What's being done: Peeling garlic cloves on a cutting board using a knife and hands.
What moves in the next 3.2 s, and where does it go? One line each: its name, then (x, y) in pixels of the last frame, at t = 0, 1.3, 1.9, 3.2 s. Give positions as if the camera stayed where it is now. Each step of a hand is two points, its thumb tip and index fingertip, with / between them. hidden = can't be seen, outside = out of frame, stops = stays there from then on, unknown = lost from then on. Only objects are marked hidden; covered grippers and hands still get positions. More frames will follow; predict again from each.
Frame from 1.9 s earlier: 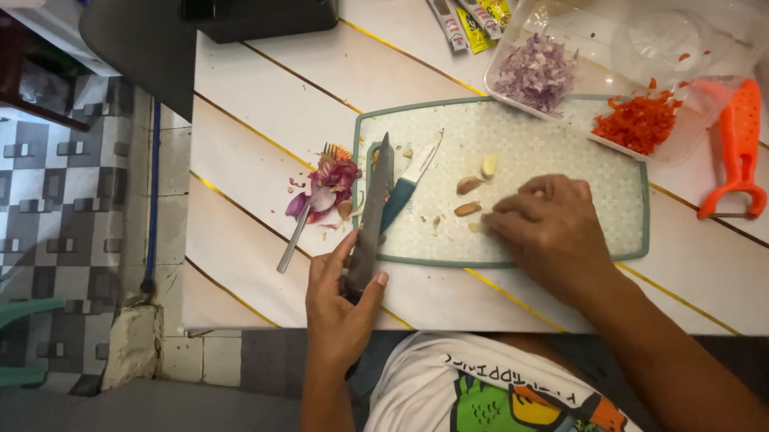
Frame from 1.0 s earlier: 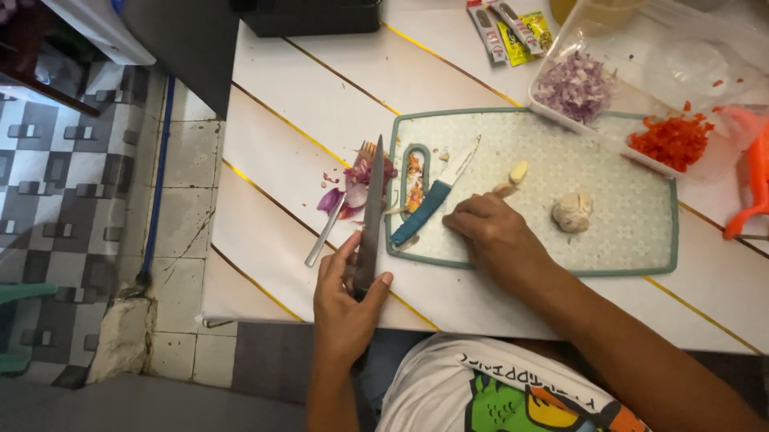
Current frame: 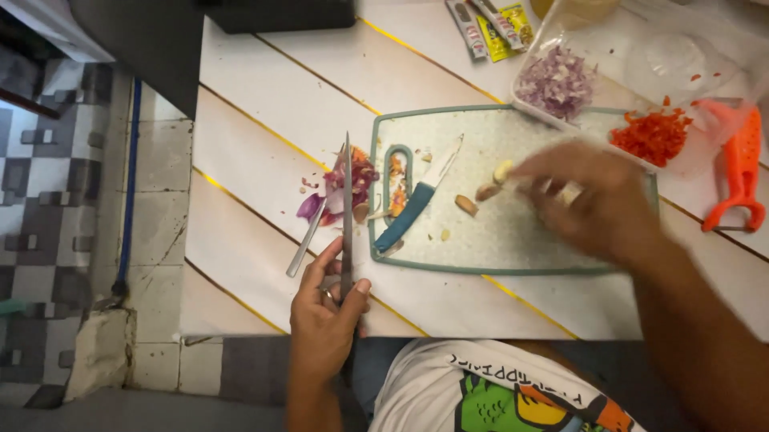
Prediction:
large knife with black wrapped handle: (347, 242) (340, 239) (413, 237) (449, 217)
left hand: (364, 281)/(340, 241) (359, 278)/(336, 241) (425, 279)/(394, 229) (287, 218)/(292, 191)
right hand: (525, 189)/(511, 175) (465, 229)/(452, 214) (538, 229)/(546, 189) (562, 206)/(561, 171)

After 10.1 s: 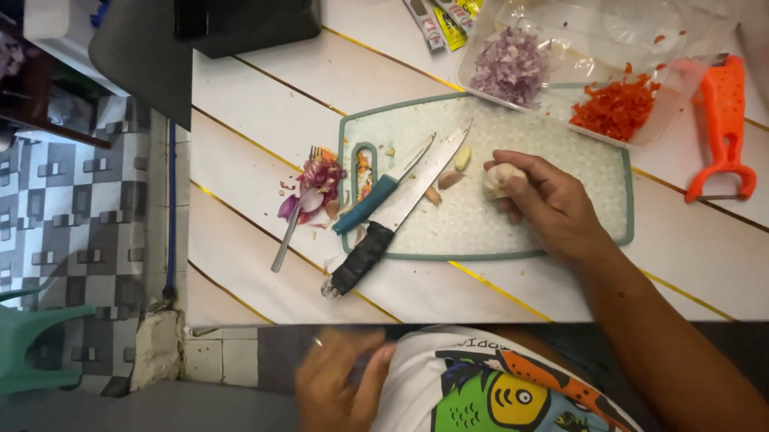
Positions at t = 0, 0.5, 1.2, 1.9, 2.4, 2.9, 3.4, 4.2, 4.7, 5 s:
large knife with black wrapped handle: (395, 210) (401, 201) (380, 251) (334, 271) (263, 261) (211, 212) (288, 205) (414, 163) (390, 140) (386, 118)
garlic bulb: (503, 180) (495, 192) (481, 205) (477, 203) (480, 199) (478, 200) (475, 194) (472, 182) (479, 186) (485, 188)
left hand: (391, 348)/(384, 338) (403, 237)/(394, 209) (364, 270)/(369, 239) (332, 333)/(331, 296) (245, 324)/(237, 298) (195, 242)/(142, 216) (290, 210)/(266, 171) (458, 151)/(400, 148) (392, 118)/(343, 111) (370, 82)/(348, 84)
right hand: (510, 178)/(494, 157) (501, 187)/(483, 165) (478, 217)/(472, 189) (481, 215)/(478, 187) (485, 210)/(483, 183) (485, 208)/(489, 186) (487, 194)/(485, 185) (472, 185)/(475, 178) (487, 187)/(476, 170) (492, 184)/(475, 170)

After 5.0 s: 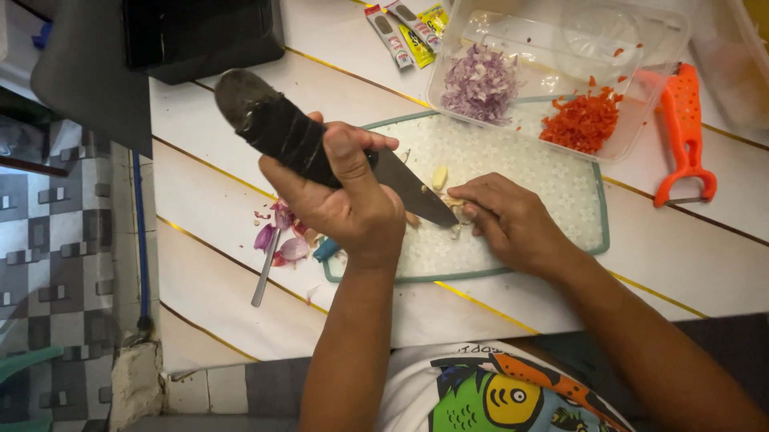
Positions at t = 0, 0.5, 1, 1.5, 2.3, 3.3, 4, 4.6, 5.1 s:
large knife with black wrapped handle: (354, 162) (362, 193) (321, 226) (305, 230) (290, 281) (344, 263) (337, 271) (364, 296) (332, 234)
garlic bulb: (461, 211) (455, 220) (447, 233) (446, 235) (446, 236) (451, 237) (452, 238) (450, 238) (447, 226)
left hand: (333, 132)/(310, 133) (360, 165)/(315, 164) (324, 202)/(255, 195) (298, 206)/(245, 199) (318, 256)/(220, 273) (391, 219)/(290, 247) (378, 241)/(320, 235) (418, 232)/(323, 288) (337, 198)/(284, 208)
right hand: (468, 208)/(450, 195) (460, 232)/(437, 200) (448, 222)/(445, 218) (449, 221)/(446, 222) (449, 247)/(457, 241) (451, 248)/(458, 246) (455, 255)/(461, 253) (455, 249)/(459, 251) (454, 238)/(456, 226)

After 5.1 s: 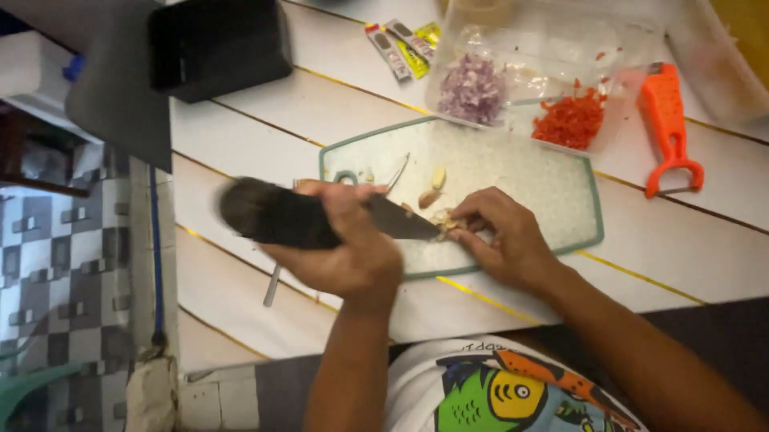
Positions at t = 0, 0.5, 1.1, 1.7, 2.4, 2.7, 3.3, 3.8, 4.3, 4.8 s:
large knife with black wrapped handle: (342, 218) (303, 234) (346, 248) (338, 301) (315, 263) (362, 230) (316, 182) (326, 246) (368, 245) (404, 263)
garlic bulb: (447, 223) (446, 228) (440, 232) (440, 230) (442, 232) (449, 220) (455, 236) stops
left hand: (346, 188)/(301, 196) (290, 205)/(226, 216) (371, 225)/(334, 220) (391, 231)/(392, 268) (375, 210)/(349, 220) (321, 216)/(345, 214) (284, 157)/(227, 150) (335, 211)/(273, 224) (406, 205)/(375, 227) (409, 241)/(391, 254)
right hand: (454, 233)/(455, 223) (459, 236)/(454, 218) (446, 241)/(441, 228) (448, 239)/(443, 227) (451, 241)/(446, 232) (463, 236)/(456, 236) (462, 242)/(453, 236) (455, 246)/(453, 235) stops

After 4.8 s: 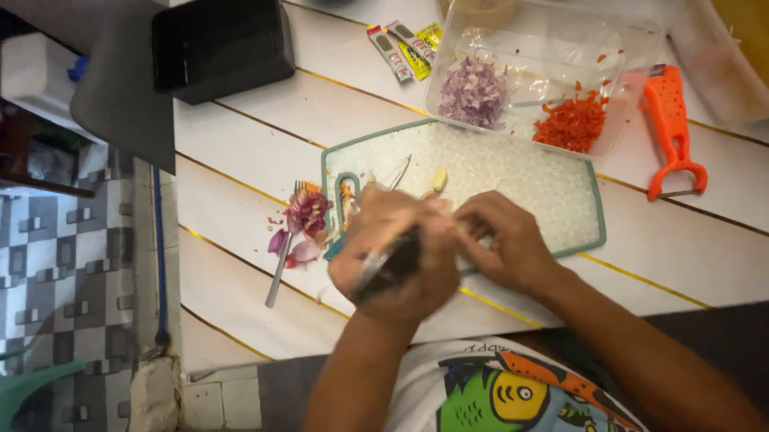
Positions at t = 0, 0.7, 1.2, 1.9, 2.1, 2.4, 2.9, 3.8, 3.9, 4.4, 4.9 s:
large knife with black wrapped handle: (400, 254) (328, 210) (248, 266) (398, 255) (398, 251) (397, 249) (394, 253) (402, 259) (401, 259) (399, 257) (383, 252)
garlic bulb: (452, 233) (450, 236) (462, 225) (442, 221) (443, 222) (444, 235) (453, 230) (454, 217) (451, 219) (443, 224) (444, 214)
left hand: (405, 231)/(387, 246) (321, 176)/(272, 179) (234, 229)/(163, 243) (450, 232)/(418, 198) (446, 229)/(418, 202) (446, 216)/(424, 193) (430, 217)/(412, 203) (451, 233)/(425, 208) (449, 229)/(425, 206) (434, 218)/(426, 219) (416, 213)/(407, 203)
right hand: (455, 237)/(457, 223) (459, 230)/(451, 216) (476, 212)/(455, 199) (447, 201)/(437, 201) (447, 202)/(434, 203) (439, 209)/(435, 217) (456, 209)/(442, 198) (447, 214)/(446, 194) (446, 216)/(442, 197) (444, 206)/(437, 203) (435, 225)/(434, 192)

